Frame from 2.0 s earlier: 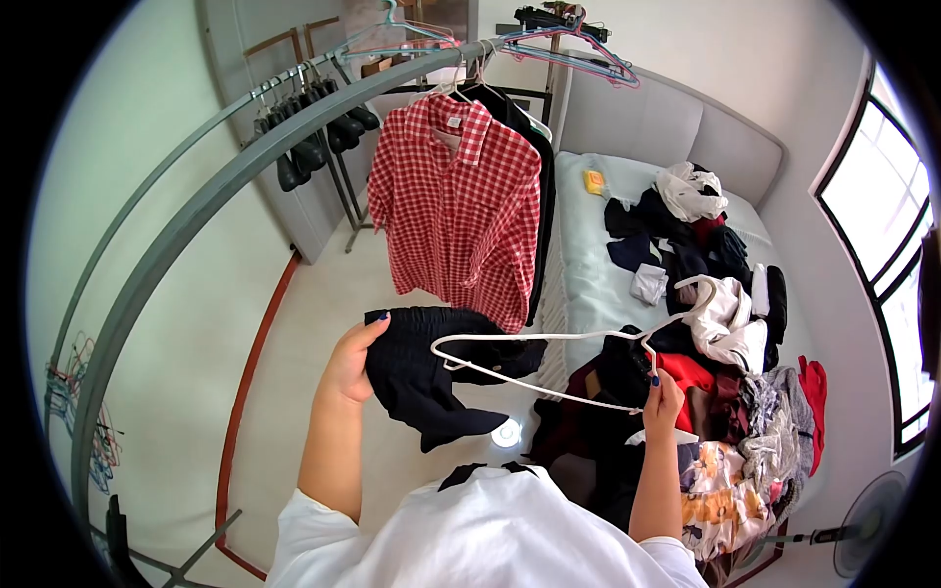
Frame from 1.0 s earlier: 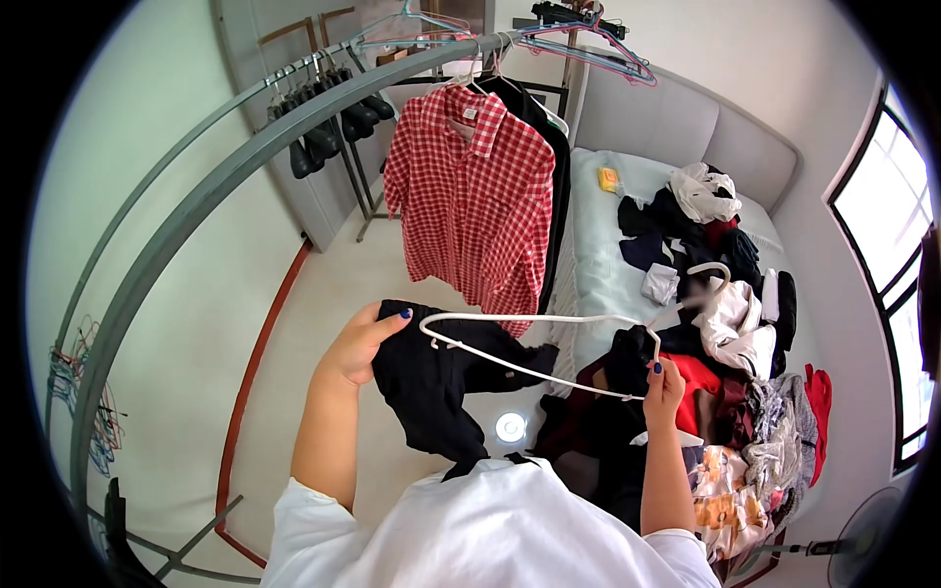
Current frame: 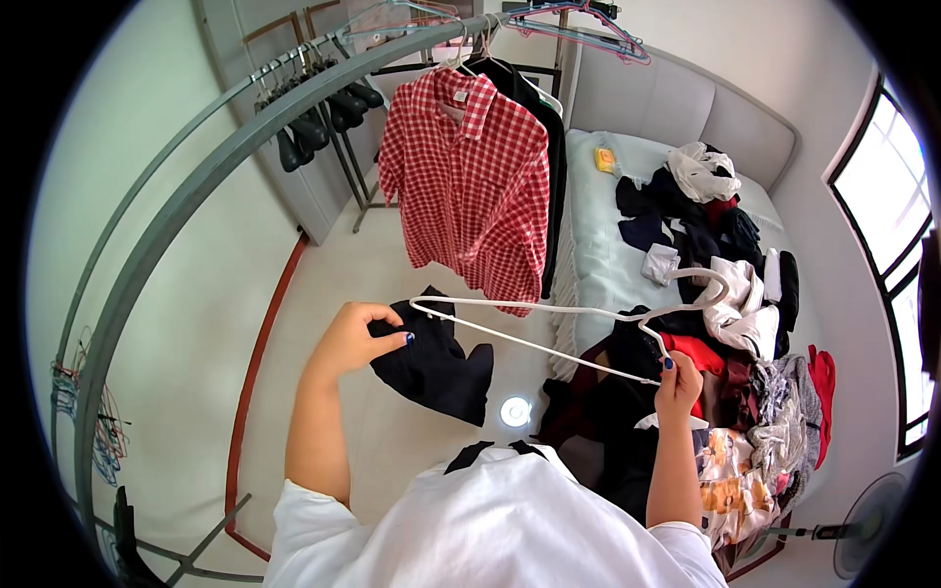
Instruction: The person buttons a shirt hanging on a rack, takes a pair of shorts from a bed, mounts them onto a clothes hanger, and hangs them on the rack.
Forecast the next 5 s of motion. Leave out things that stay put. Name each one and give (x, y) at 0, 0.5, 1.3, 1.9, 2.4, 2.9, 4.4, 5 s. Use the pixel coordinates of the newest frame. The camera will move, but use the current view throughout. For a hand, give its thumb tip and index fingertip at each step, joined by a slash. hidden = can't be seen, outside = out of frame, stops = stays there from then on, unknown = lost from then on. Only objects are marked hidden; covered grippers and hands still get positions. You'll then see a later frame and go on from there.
black shorts: (431, 363) (439, 388) (456, 378) (430, 370) (394, 413) (389, 397) (457, 369) (486, 372)
white plastic hanger: (576, 329) (566, 342) (565, 314) (582, 305) (566, 344) (437, 312) (450, 250) (495, 257)
left hand: (404, 341)/(396, 330) (429, 328)/(427, 304) (438, 324)/(420, 334) (419, 339)/(406, 347) (380, 374)/(365, 385) (326, 371)/(316, 386) (387, 347)/(376, 369) (486, 398)/(454, 381)
right hand: (669, 358)/(665, 360) (661, 357)/(661, 359) (657, 330)/(666, 320) (472, 370)/(480, 363) (399, 357)/(399, 347) (471, 352)/(475, 349) (513, 412)/(515, 399) (485, 429)/(482, 413)

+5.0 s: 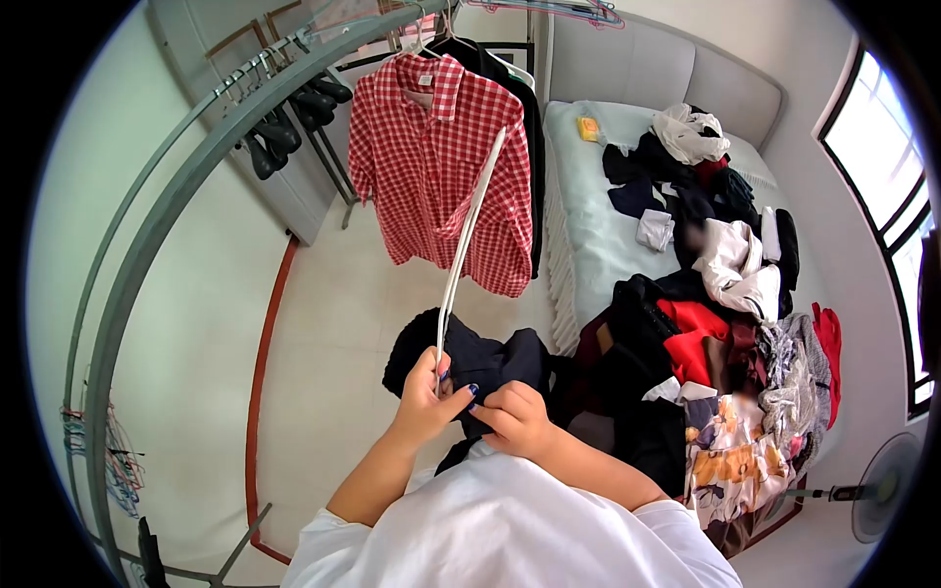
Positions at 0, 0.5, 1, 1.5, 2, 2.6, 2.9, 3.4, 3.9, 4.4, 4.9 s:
black shorts: (473, 363) (448, 378) (481, 392) (508, 371) (506, 373) (509, 383) (511, 383) (521, 380) (524, 378) (523, 381) (516, 396)
white plastic hanger: (470, 243) (513, 281) (502, 341) (488, 355) (494, 342) (511, 345) (505, 337) (523, 335) (523, 332) (445, 281) (429, 284)
left hand: (476, 390)/(442, 376) (478, 422)/(456, 403) (380, 377)/(372, 406) (374, 383)/(363, 409) (381, 381)/(370, 406) (393, 385)/(382, 408) (394, 380)/(382, 406) (412, 375)/(394, 403) (416, 374)/(397, 402) (369, 360)/(369, 390) (349, 361)/(353, 397)
right hand: (479, 422)/(473, 407) (506, 413)/(496, 399) (586, 342)/(581, 345) (620, 323)/(617, 316) (606, 327)/(602, 321) (608, 328)/(608, 326) (620, 330)/(616, 327) (625, 325)/(620, 323) (628, 328)/(627, 325) (629, 330)/(629, 334) (609, 373)/(614, 366)

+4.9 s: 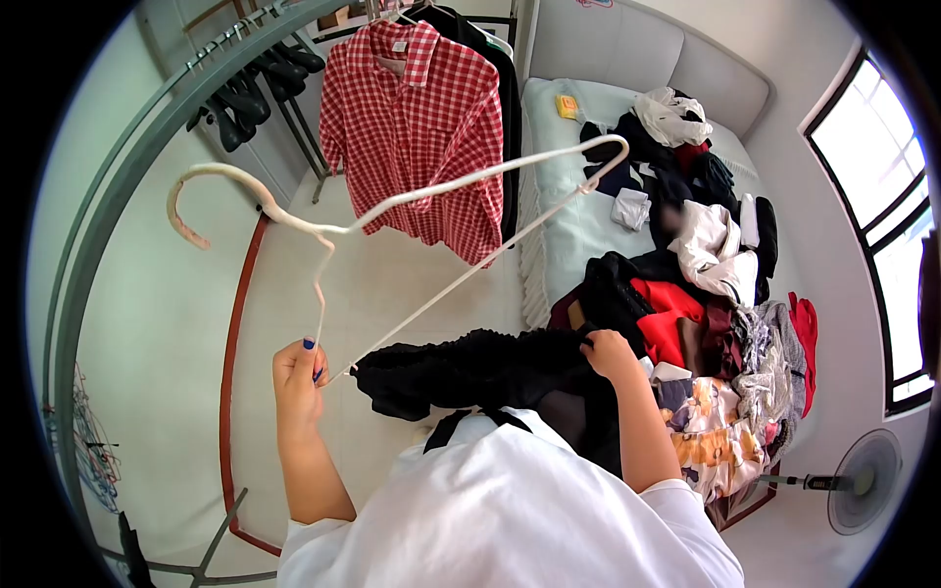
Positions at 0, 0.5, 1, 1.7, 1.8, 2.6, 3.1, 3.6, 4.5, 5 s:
black shorts: (482, 373) (487, 364) (494, 355) (475, 331) (465, 323) (454, 345) (477, 363) (465, 355) (467, 367) (456, 373)
white plastic hanger: (390, 253) (420, 294) (457, 310) (472, 305) (470, 311) (461, 320) (469, 335) (443, 301) (418, 290) (394, 281)
left hand: (305, 335)/(311, 374) (315, 345)/(310, 379) (348, 353)/(333, 379) (360, 344)/(338, 370) (361, 345)/(336, 370) (345, 346)/(321, 371) (347, 353)/(335, 376) (333, 344)/(322, 374) (319, 357)/(317, 387) (306, 354)/(310, 388)
right hand: (581, 351)/(586, 343) (581, 316)/(573, 312) (596, 288)/(595, 286) (569, 274)/(573, 270) (559, 274)/(563, 271) (577, 307)/(596, 280) (598, 289)/(582, 281) (580, 294)/(572, 284) (576, 329)/(570, 310) (569, 332)/(559, 309)

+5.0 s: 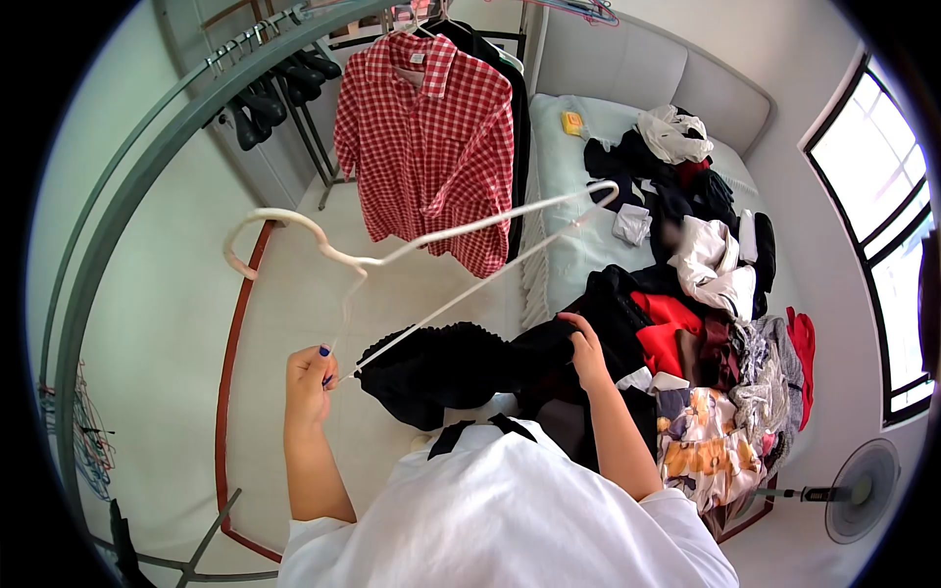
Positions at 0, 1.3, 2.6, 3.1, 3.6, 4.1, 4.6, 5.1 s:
black shorts: (463, 370) (457, 356) (453, 370) (469, 366) (481, 363) (512, 355) (538, 353) (537, 353)
white plastic hanger: (409, 279) (410, 268) (427, 317) (458, 323) (482, 310) (526, 306) (552, 300) (548, 299)
left hand: (320, 344)/(321, 379) (311, 345)/(312, 381) (328, 371)/(320, 400) (353, 371)/(341, 398) (375, 359)/(360, 386) (429, 357)/(411, 387) (462, 353)/(441, 381) (452, 352)/(432, 384)
right hand: (572, 337)/(562, 315) (540, 308)/(543, 303) (560, 303)/(561, 302) (570, 296)/(568, 294) (580, 296)/(578, 293) (601, 286)/(600, 287) (619, 296)/(618, 294) (613, 297)/(619, 286)

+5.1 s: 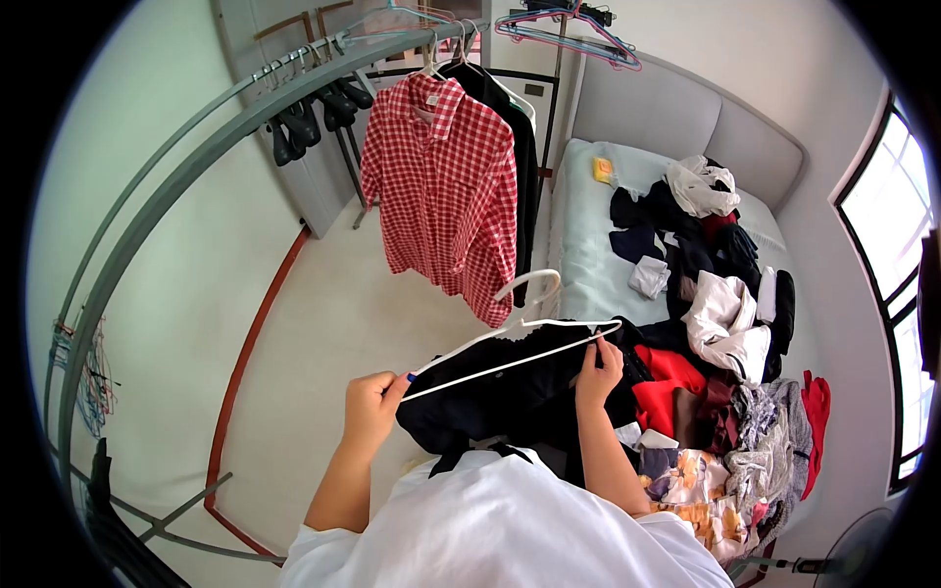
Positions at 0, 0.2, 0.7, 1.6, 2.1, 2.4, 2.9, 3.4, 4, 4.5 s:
black shorts: (497, 390) (485, 390) (454, 387) (435, 338) (402, 255) (397, 215) (425, 207) (440, 188) (444, 194) (444, 206)
white plastic hanger: (515, 340) (500, 337) (481, 350) (430, 262) (403, 150) (408, 110) (426, 107) (435, 102) stops
left hand: (409, 374)/(388, 399) (393, 375)/(375, 402) (365, 370)/(340, 390) (341, 324)/(310, 302) (342, 196)/(330, 186) (355, 155)/(343, 144) (384, 151)/(371, 138) (392, 126)/(375, 120) (391, 160)/(374, 157) (437, 165)/(437, 168)
right hand: (593, 346)/(600, 336) (580, 356)/(586, 341) (560, 332)/(569, 327) (510, 273)/(523, 283) (456, 161)/(461, 173) (447, 116)/(457, 127) (460, 108)/(469, 116) (480, 111)/(486, 104) (506, 171)/(530, 148) (484, 190)/(494, 177)

